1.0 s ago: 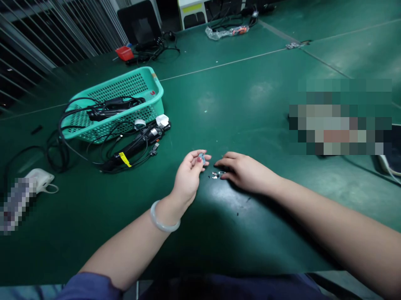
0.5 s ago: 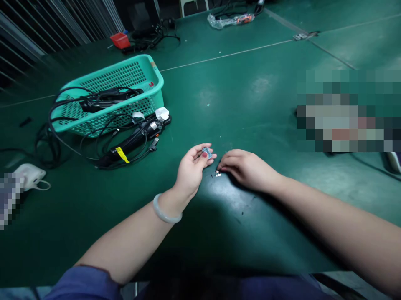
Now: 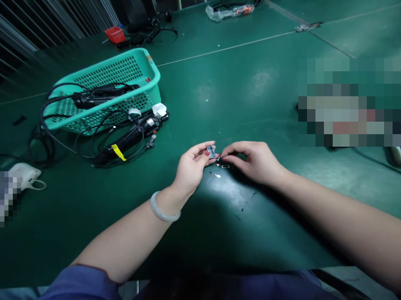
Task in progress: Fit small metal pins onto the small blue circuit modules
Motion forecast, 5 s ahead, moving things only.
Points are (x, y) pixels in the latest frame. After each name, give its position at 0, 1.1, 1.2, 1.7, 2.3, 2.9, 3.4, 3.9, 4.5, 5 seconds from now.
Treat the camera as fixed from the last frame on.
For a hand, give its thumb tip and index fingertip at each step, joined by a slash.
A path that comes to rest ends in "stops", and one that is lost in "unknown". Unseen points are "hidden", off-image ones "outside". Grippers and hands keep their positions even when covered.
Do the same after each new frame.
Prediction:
small blue circuit module: (212, 152) (217, 154) (217, 154) (219, 157) (220, 156) (205, 146) (211, 149) (222, 158) (201, 143) (212, 150)
small metal pin: (217, 176) (217, 176) (217, 176) (217, 176) (217, 176) (217, 176) (217, 176) (217, 176) (218, 176) (223, 156)
left hand: (211, 150)/(213, 144) (220, 160)/(218, 145) (220, 160)/(218, 144) (220, 162)/(223, 145) (219, 162)/(225, 147) (206, 147)/(205, 141) (213, 148)/(214, 142) (225, 157)/(227, 154) (199, 142)/(201, 140) (214, 151)/(210, 144)
right hand: (225, 157)/(221, 161) (225, 155)/(228, 147) (225, 155)/(228, 147) (225, 156)/(227, 148) (225, 157)/(227, 148) (219, 165)/(220, 165) (226, 154)/(223, 160) (230, 154)/(226, 163) (219, 169)/(218, 166) (227, 155)/(223, 160)

